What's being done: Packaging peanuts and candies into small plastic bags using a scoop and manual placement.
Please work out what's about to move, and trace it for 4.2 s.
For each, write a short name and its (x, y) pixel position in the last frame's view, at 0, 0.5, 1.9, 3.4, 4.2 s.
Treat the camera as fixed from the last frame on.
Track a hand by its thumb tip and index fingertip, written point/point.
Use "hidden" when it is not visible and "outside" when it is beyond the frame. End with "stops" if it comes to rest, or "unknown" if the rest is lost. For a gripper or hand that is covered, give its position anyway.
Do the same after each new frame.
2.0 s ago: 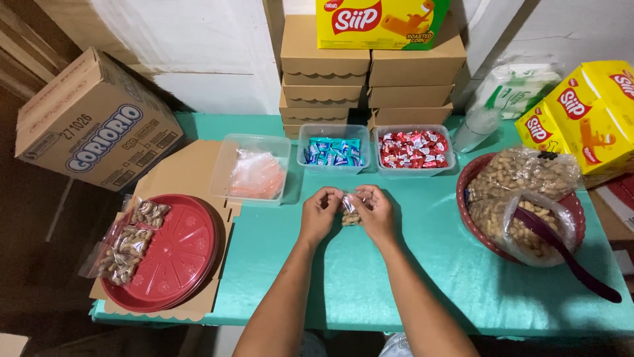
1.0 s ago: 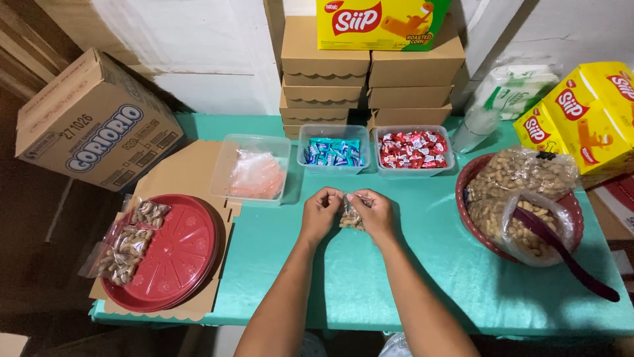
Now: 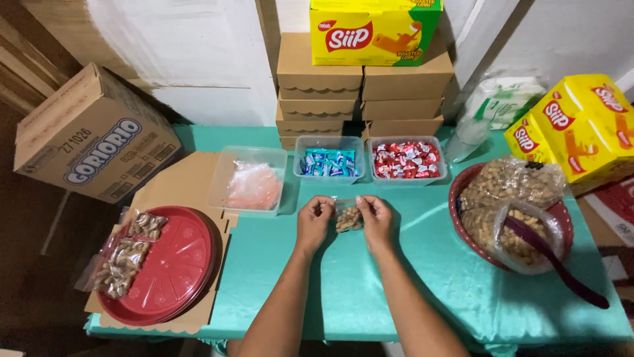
left hand: (330, 204)/(335, 204) (328, 202)/(336, 204) (341, 210)/(347, 204) (332, 205)/(337, 209) (336, 210)/(340, 212)
right hand: (358, 199)/(355, 200) (360, 200)/(357, 202) (344, 207)/(342, 207) (364, 199)/(359, 206) (360, 201)/(355, 208)

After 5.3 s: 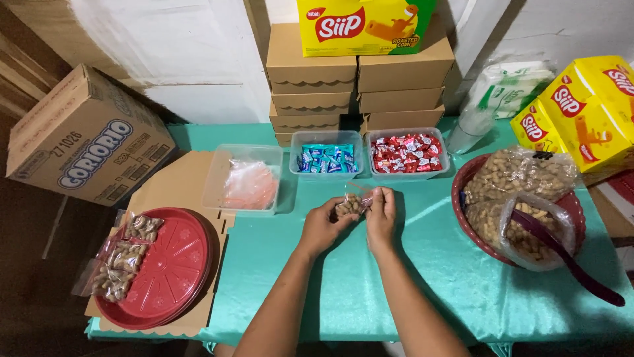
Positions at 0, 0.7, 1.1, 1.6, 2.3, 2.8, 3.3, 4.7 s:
small clear bag of peanuts: (352, 204) (340, 193) (344, 195) (343, 197) (338, 198) (337, 198) (336, 201) (338, 195)
left hand: (356, 217)/(347, 199) (343, 201)/(339, 193) (341, 200)/(342, 196) (346, 196)/(345, 192) (336, 199)/(334, 188) (345, 199)/(341, 189) (337, 196)/(339, 191) (333, 201)/(330, 183)
right hand: (379, 191)/(373, 192) (353, 198)/(358, 182) (345, 204)/(357, 182) (343, 203)/(350, 194) (340, 200)/(345, 203) (349, 197)/(348, 198) (346, 200)/(344, 203) (343, 199)/(346, 196)

